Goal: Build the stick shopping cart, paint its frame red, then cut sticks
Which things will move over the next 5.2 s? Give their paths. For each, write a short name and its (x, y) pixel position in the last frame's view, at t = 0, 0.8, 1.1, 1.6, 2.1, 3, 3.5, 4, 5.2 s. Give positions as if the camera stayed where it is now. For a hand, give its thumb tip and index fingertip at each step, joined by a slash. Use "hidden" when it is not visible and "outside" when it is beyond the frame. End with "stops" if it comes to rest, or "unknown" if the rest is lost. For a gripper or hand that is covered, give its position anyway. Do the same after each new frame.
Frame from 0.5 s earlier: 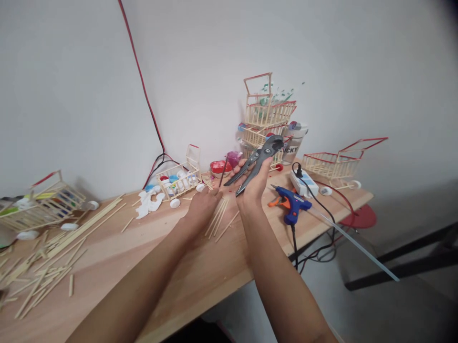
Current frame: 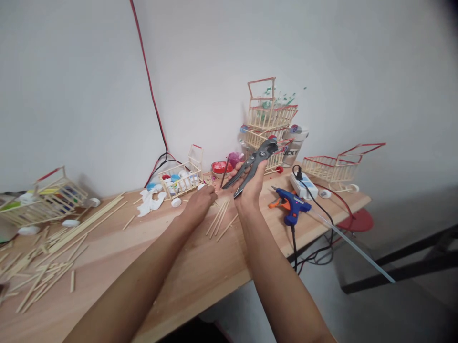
gray cutting pliers: (257, 162) (251, 164) (249, 164) (244, 166) (241, 166) (235, 168) (233, 169) (231, 168) (227, 170)
bunch of short wooden sticks: (214, 202) hidden hidden (161, 254) stops
thin wooden stick: (129, 223) (129, 223) (129, 223) (129, 223) (129, 225) (154, 243) stops
short wooden stick piece: (137, 201) (137, 201) (137, 201) (137, 201) hidden hidden (109, 205) hidden (131, 226)
left hand: (215, 197)/(215, 203) (190, 207)/(198, 203) (199, 212)/(203, 214) (153, 239)/(163, 239) (163, 203)/(165, 206) (137, 203)/(139, 205) (110, 213)/(111, 213) (124, 216)/(124, 216) (123, 230)/(127, 232)

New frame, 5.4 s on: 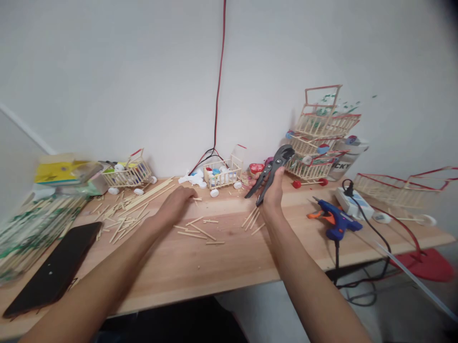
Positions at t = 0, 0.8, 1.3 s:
left hand: (191, 199)/(194, 202) (189, 218)/(192, 222) (182, 206)/(181, 199)

